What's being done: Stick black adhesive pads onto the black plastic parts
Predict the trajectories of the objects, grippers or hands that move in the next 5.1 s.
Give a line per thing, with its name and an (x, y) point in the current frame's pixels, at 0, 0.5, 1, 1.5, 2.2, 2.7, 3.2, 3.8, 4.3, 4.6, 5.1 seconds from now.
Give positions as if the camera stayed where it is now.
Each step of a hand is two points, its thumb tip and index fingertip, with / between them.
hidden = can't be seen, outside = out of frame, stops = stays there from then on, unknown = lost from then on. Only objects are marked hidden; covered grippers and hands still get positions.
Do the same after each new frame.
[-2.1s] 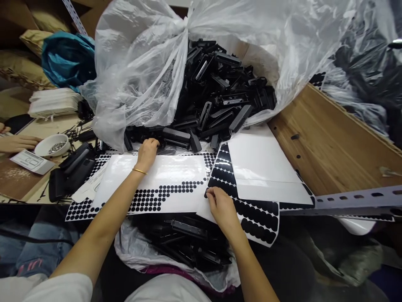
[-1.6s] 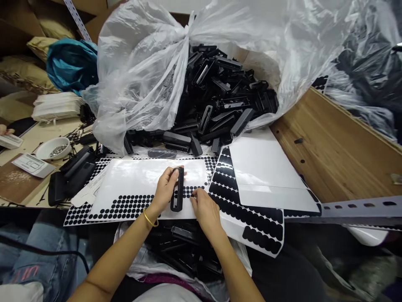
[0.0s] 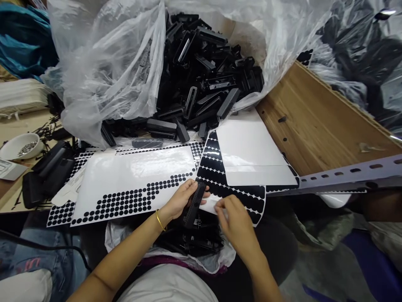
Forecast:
black plastic part: (195, 204) (191, 208) (189, 207) (189, 207) (178, 205) (174, 247) stops
black plastic part: (162, 128) (162, 128) (162, 128) (162, 128) (162, 128) (165, 123) (174, 149) (163, 146) (191, 182) (191, 182) (196, 187)
left hand: (200, 182)/(198, 188) (198, 186)/(196, 190) (195, 185)/(193, 188) (199, 195)/(195, 189) (177, 177)/(178, 168) (162, 130)/(169, 115) (162, 159)/(166, 158) (160, 151)/(155, 157) (187, 177)/(192, 177) (187, 178)/(192, 179) (195, 185)/(196, 185)
right hand: (217, 204)/(217, 210) (201, 187)/(204, 193) (199, 185)/(200, 191) (198, 185)/(198, 190) (207, 184)/(209, 184) (190, 188)/(190, 191) (193, 175)/(191, 174) (190, 179)/(192, 184) (197, 179)/(196, 184) (195, 181)/(195, 186) (238, 202)/(238, 202)

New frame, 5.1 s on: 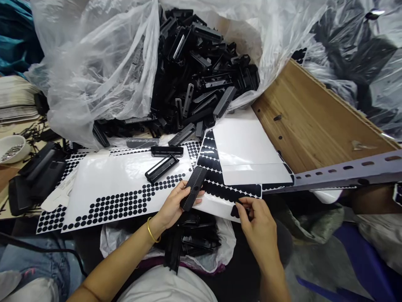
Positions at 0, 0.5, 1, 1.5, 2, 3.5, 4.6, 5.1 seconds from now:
white woven sack with purple stripe: (171, 250) (171, 250) (171, 250) (171, 250) (171, 250) (171, 250) (168, 250) (166, 258)
left hand: (193, 186)/(194, 185) (193, 187)/(196, 183) (192, 189)/(196, 184) (192, 187)/(195, 182) (190, 186)/(194, 180) (190, 209)/(196, 187) (130, 283)/(130, 283) (128, 216)/(131, 213)
right hand: (236, 201)/(235, 201) (204, 196)/(205, 203) (195, 193)/(197, 200) (192, 193)/(194, 198) (192, 191)/(195, 198) (206, 189)/(211, 182) (142, 244)/(143, 234) (210, 223)/(213, 215)

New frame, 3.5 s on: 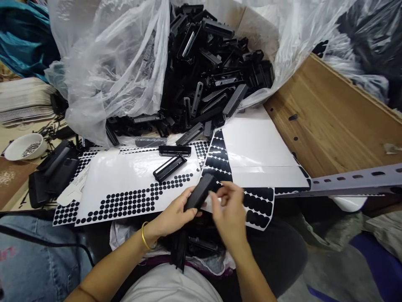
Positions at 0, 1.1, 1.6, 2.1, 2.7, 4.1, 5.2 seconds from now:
black plastic part: (170, 167) (170, 167) (170, 167) (170, 167) (170, 167) (170, 167) (178, 183)
white woven sack with purple stripe: (176, 250) (174, 253) (171, 265) (169, 264) (178, 268) (177, 269) (179, 254)
left hand: (198, 211)/(204, 189) (137, 280)/(136, 280) (135, 214)/(139, 212) (129, 223)/(129, 220) (112, 251)/(116, 249) (115, 228)/(108, 221) (177, 177)/(182, 180)
right hand: (215, 191)/(220, 184) (149, 242)/(149, 233) (218, 225)/(220, 218) (210, 210)/(210, 197) (241, 235)/(236, 228) (243, 236)/(248, 235) (202, 166)/(201, 167)

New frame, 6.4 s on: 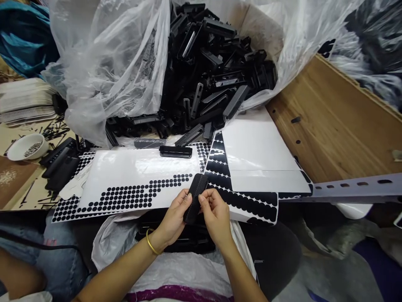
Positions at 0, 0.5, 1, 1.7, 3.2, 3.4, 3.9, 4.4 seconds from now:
black plastic part: (195, 198) (204, 205) (205, 202) (201, 199) (198, 196) (194, 209) hidden hidden
black plastic part: (176, 151) (176, 151) (176, 151) (176, 151) (176, 151) (176, 151) (175, 150) (194, 198)
left hand: (195, 193)/(199, 192) (207, 199)/(211, 200) (208, 198)/(213, 198) (200, 200)/(204, 191) (201, 215)/(204, 187) (190, 229)/(201, 198) (176, 155)/(179, 154) (195, 191)/(195, 193)
right hand: (200, 194)/(201, 199) (259, 221)/(258, 221) (254, 221)/(247, 220) (203, 205)/(205, 213) (200, 204)/(199, 207) (212, 199)/(217, 189) (191, 176)/(190, 176) (200, 194)/(200, 199)

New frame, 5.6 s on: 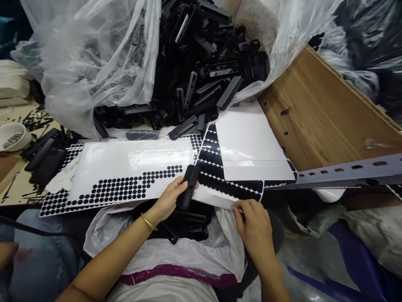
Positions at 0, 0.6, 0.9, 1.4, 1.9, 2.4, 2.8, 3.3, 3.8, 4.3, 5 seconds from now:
black plastic part: (187, 187) (186, 187) (184, 187) (184, 184) (176, 206) hidden hidden hidden hidden hidden hidden
black plastic part: (183, 128) (183, 128) (183, 128) (183, 128) (183, 128) (184, 125) (175, 140) (165, 171) (164, 174) (174, 183) (182, 187)
left hand: (190, 181)/(193, 182) (187, 187)/(192, 179) (187, 187)/(192, 178) (188, 199)/(193, 174) (173, 210)/(185, 187) (180, 134)/(181, 122) (175, 149)/(170, 149) (167, 166)/(170, 166) (166, 170)/(170, 170) (175, 179)/(179, 177) (183, 182)/(187, 182)
right hand: (232, 205)/(231, 210) (188, 191)/(192, 198) (187, 190)/(190, 197) (187, 189)/(189, 195) (202, 188)/(207, 181) (182, 185)/(181, 188) (182, 171)/(182, 169) (182, 171)/(182, 173) (181, 171)/(181, 173) (180, 179)/(181, 183) (251, 203)/(252, 205)

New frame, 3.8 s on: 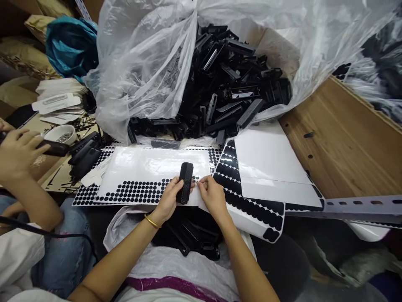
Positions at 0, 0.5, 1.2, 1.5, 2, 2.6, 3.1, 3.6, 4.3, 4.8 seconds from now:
black plastic part: (185, 183) (194, 192) (201, 198) (202, 199) (204, 199) (203, 200) (203, 195) (202, 202) hidden hidden
large clear plastic bag of black parts: (212, 65) (212, 65) (212, 65) (212, 65) (212, 65) (212, 65) (212, 65) (212, 65) (221, 52) hidden
left hand: (187, 179)/(189, 179) (195, 188)/(198, 188) (202, 193)/(205, 194) (203, 195)/(206, 195) (205, 199)/(209, 194) (203, 201)/(207, 191) (205, 214)/(208, 189) (201, 219)/(209, 191) (156, 101)/(141, 79) unknown
right hand: (198, 182)/(198, 184) (199, 189)/(199, 194) (272, 226)/(272, 228) (270, 232)/(268, 230) (224, 216)/(225, 223) (205, 204)/(207, 211) (206, 203)/(206, 208) (213, 200)/(215, 199) (216, 189)/(214, 191) (215, 189)/(213, 191)

